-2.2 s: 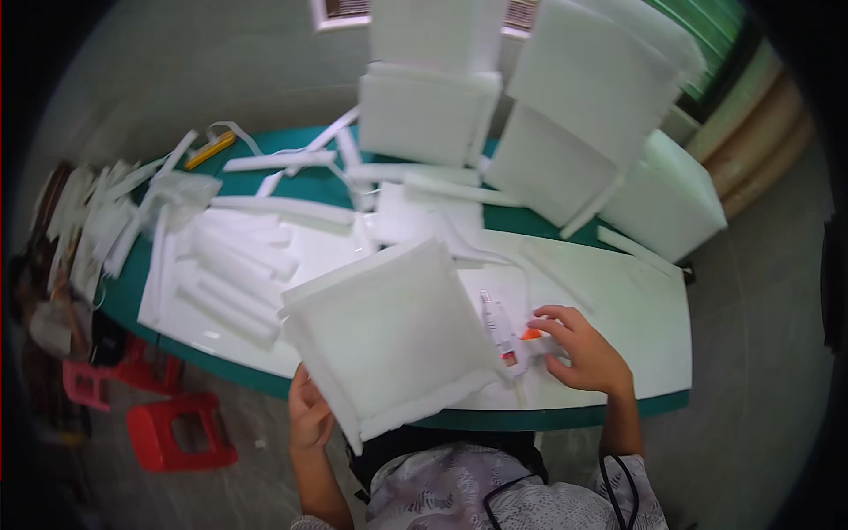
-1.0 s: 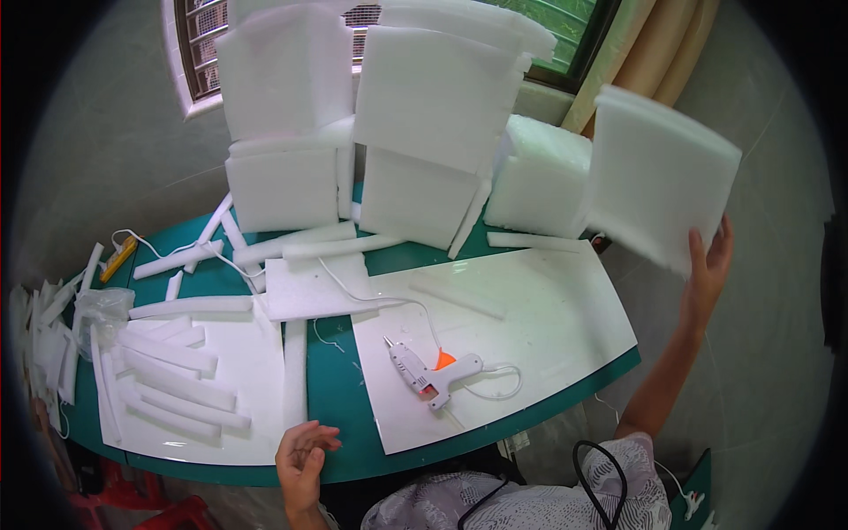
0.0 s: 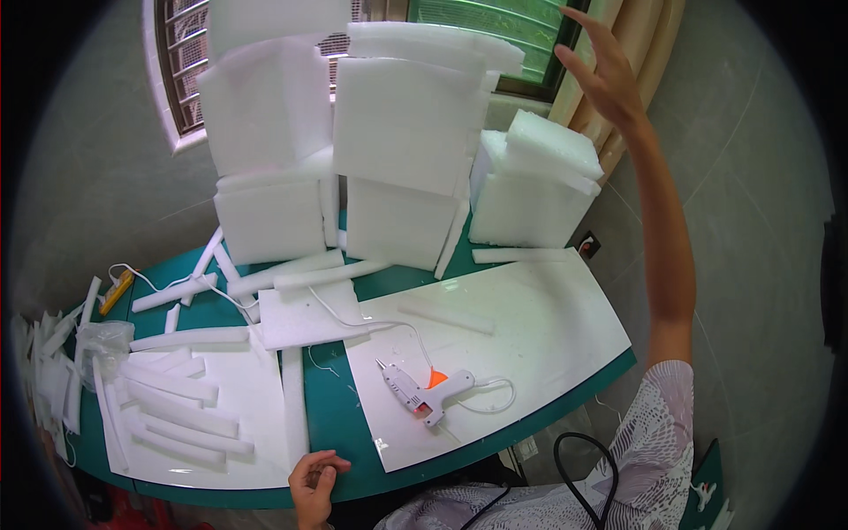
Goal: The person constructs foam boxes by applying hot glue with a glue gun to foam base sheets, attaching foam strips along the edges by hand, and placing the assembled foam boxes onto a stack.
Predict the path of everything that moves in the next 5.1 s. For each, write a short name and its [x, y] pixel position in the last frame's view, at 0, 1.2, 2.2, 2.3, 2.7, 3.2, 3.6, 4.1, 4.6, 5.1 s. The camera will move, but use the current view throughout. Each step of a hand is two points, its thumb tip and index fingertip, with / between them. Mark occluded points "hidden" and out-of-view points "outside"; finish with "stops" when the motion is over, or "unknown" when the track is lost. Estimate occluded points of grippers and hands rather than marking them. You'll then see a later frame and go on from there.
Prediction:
square white foam sheet: [432, 46] [556, 9] [342, 406] [351, 406] [339, 404] [329, 437] [311, 459] [346, 436] [422, 358] [429, 362]
long white foam strip: hidden outside [234, 384] [234, 382] [210, 372] [175, 405] [163, 437] [178, 413] [154, 471] [182, 437]
short white foam strip: hidden hidden [390, 369] [400, 370] [390, 360] [396, 392] [376, 425] [408, 392] [504, 324] [505, 319]
white foam strip: hidden hidden [302, 351] [312, 351] [300, 345] [307, 393] [282, 424] [319, 395] [421, 284] [427, 290]
white foam strip: hidden hidden [379, 460] [384, 459] [373, 461] [371, 482] [356, 506] [376, 488] [437, 432] [450, 432]
left hand: [329, 465]/[328, 451] [327, 470]/[326, 452] [323, 467]/[264, 430] [328, 470]/[268, 433] [314, 470]/[251, 430] [316, 508]/[248, 477] [291, 517]/[237, 493] [267, 478]/[253, 463] [184, 491]/[195, 478] [195, 459]/[223, 467]
right hand: [557, 52]/[568, 10] [644, 97]/[671, 73] [437, 408]/[422, 367] [439, 408]/[426, 369] [424, 403]/[418, 359] [400, 435]/[408, 404] [389, 462]/[400, 439] [404, 442]/[402, 377] [477, 361]/[488, 324] [481, 364]/[488, 326]

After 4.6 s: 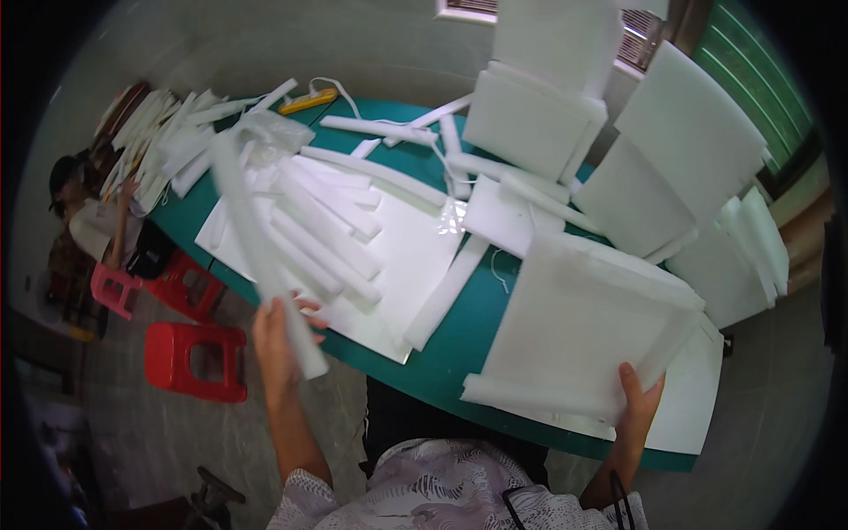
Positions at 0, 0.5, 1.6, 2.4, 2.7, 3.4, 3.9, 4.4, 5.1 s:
square white foam sheet: [583, 329] [582, 337] [576, 344] [503, 351] [460, 360] [390, 365] [455, 413] [430, 415] [489, 392]
long white foam strip: [262, 258] [328, 246] [452, 268] stops
short white foam strip: [666, 351] [667, 348] [662, 348] [594, 341] [569, 373] [653, 350] [632, 367] stops
white foam strip: [625, 269] [626, 277] [627, 283] [499, 303] [454, 330] [386, 342] [477, 425] [617, 411] [648, 330]
white foam strip: [543, 399] [547, 407] [541, 417] [494, 422] [455, 427] [389, 425] [444, 453] [409, 455] hidden
left hand: [275, 294]/[295, 290] [320, 273]/[347, 298] [313, 316]/[315, 269] [458, 368]/[438, 319] [401, 378]/[385, 326] [339, 379]/[322, 335] [446, 426]/[443, 385] [381, 416]/[384, 374] [434, 418]/[430, 373]
right hand: [625, 365]/[646, 341] [623, 369]/[641, 344] [618, 372]/[634, 349] [573, 365]/[592, 350] [557, 400]/[567, 379] [661, 371]/[681, 339] [517, 423]/[514, 391] [655, 376]/[664, 360] [564, 378]/[608, 322]

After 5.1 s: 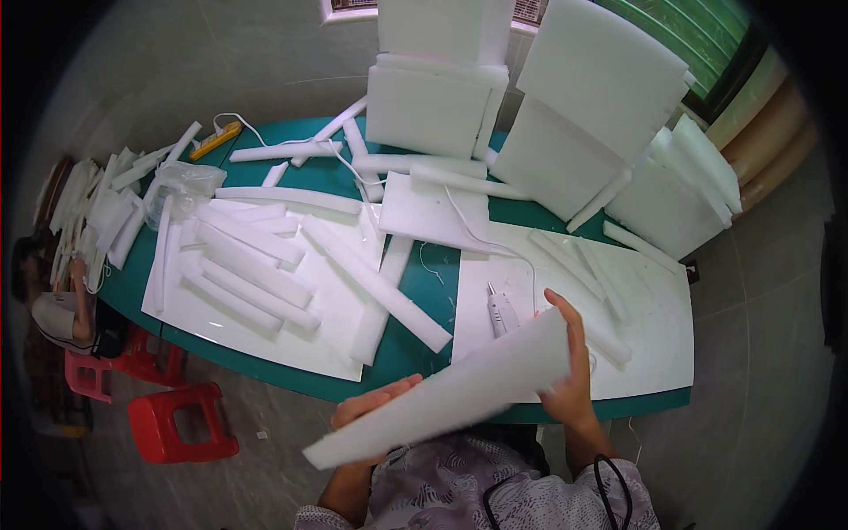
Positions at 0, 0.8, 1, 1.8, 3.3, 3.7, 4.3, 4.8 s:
square white foam sheet: [444, 394] [393, 409] [415, 436] [394, 427] [266, 398] [296, 391] [309, 393] [330, 387]
long white foam strip: [378, 284] [378, 284] [378, 284] [378, 284] [378, 284] [378, 284] [354, 199] [366, 198]
white foam strip: hidden hidden hidden [494, 422] [455, 238] [424, 257] stops
left hand: [399, 431]/[380, 390] [299, 430]/[288, 385] [324, 458]/[317, 408] [336, 471]/[322, 432] [209, 442]/[208, 409] [239, 427]/[233, 399] [255, 421]/[250, 393] [268, 408]/[260, 385]
right hand: [519, 359]/[551, 290] [505, 401]/[532, 329] [508, 410]/[531, 342] [476, 432]/[497, 374] [540, 331]/[561, 301] [440, 348]/[432, 302] [456, 269]/[446, 228] [473, 228]/[465, 189]

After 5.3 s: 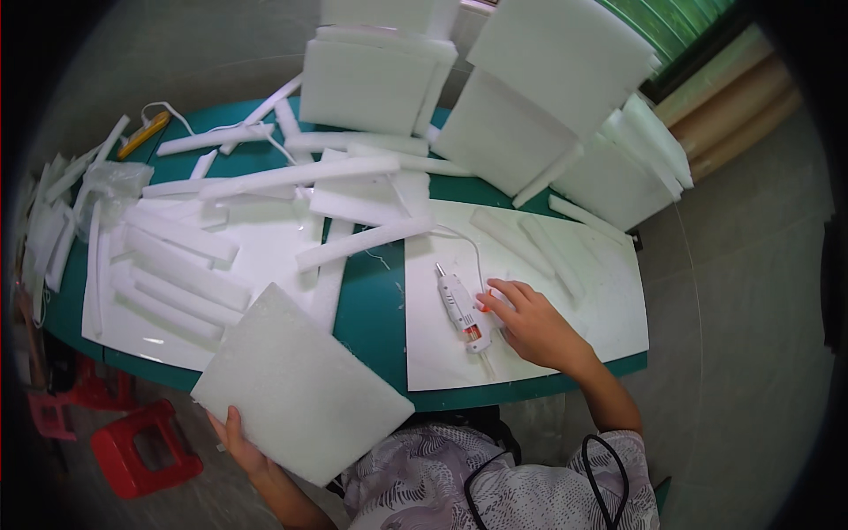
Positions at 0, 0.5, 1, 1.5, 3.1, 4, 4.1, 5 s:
square white foam sheet: [301, 384] [303, 392] [314, 384] [388, 348] [444, 343] stops
white and orange glue gun: [466, 314] [473, 314] [641, 265] [792, 250] [479, 273] [450, 274] [450, 274] [509, 274]
left hand: [225, 407]/[209, 379] [233, 410]/[214, 383] [241, 399]/[218, 374] [312, 387]/[282, 354] [396, 385]/[372, 350] unknown
right hand: [507, 327]/[485, 300] [501, 331]/[489, 307] [610, 289]/[623, 268] [785, 234]/[786, 222] [484, 303]/[483, 294] [462, 296]/[464, 285] [463, 298]/[460, 281] [520, 298]/[524, 290]

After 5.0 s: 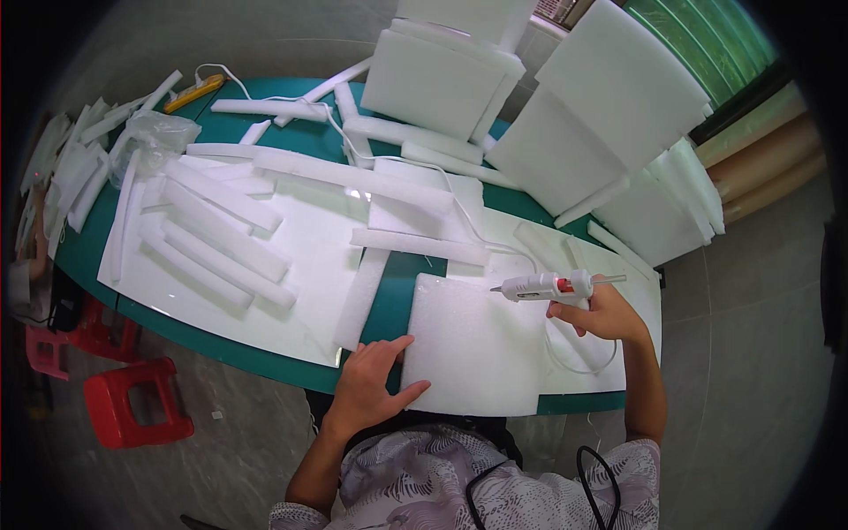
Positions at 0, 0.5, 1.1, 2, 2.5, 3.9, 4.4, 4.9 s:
white and orange glue gun: [551, 288] [545, 285] [569, 288] [580, 300] [599, 304] [630, 294] [624, 290] [620, 292]
white foam strip: [537, 248] [537, 248] [537, 248] [537, 248] [537, 248] [514, 266] [495, 288] [496, 291]
left hand: [426, 384]/[411, 338] [423, 384]/[408, 338] [419, 385]/[409, 337] [412, 385]/[402, 337] [419, 340]/[423, 298] [457, 259]/[482, 242] [441, 287]/[469, 276] [444, 289]/[473, 278]
right hand: [553, 313]/[556, 307] [546, 309]/[549, 302] [567, 312]/[568, 307] [580, 321]/[582, 317] [595, 328]/[583, 318] [636, 319]/[615, 316] [629, 318]/[609, 314] [626, 318]/[605, 315]

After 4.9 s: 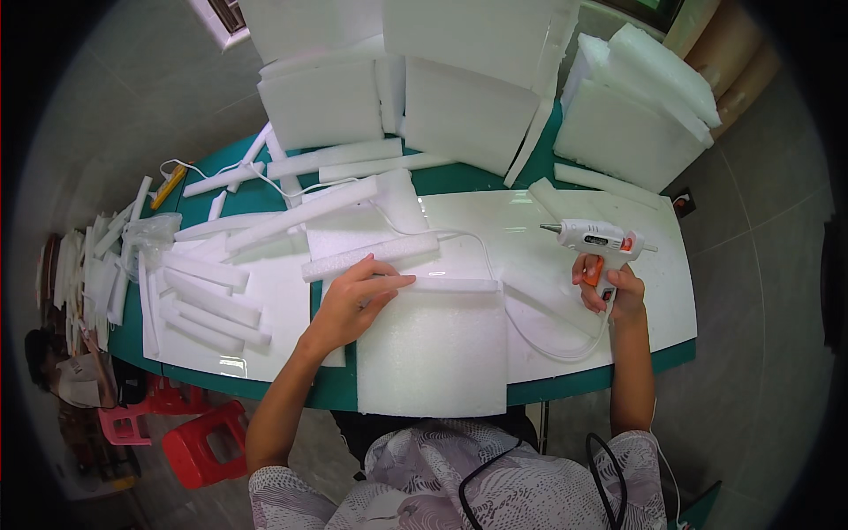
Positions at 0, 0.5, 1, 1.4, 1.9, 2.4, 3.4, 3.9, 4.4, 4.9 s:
white and orange glue gun: [602, 242] [602, 244] [596, 244] [593, 246] [591, 246] [588, 248] [587, 251] [585, 250] [586, 250] [631, 221]
white foam strip: [436, 285] [429, 285] [434, 287] [435, 287] [437, 287] [447, 288] [452, 287] [446, 284] [446, 288] [461, 272]
left hand: [390, 294]/[412, 277] [373, 299]/[388, 267] [374, 297]/[391, 284] [374, 298]/[392, 285] [373, 298]/[393, 287] [430, 305]/[456, 278] [434, 301]/[477, 285] [438, 300]/[477, 283] [428, 302]/[455, 294] [466, 270]/[481, 262]
right hand: [615, 275]/[591, 276] [614, 277]/[590, 275] [610, 278]/[586, 276] [607, 280]/[583, 278] [605, 281]/[582, 278] [602, 281]/[581, 279] [599, 286]/[574, 279] [598, 283]/[578, 280] [597, 283]/[579, 282] [639, 251]/[614, 243]

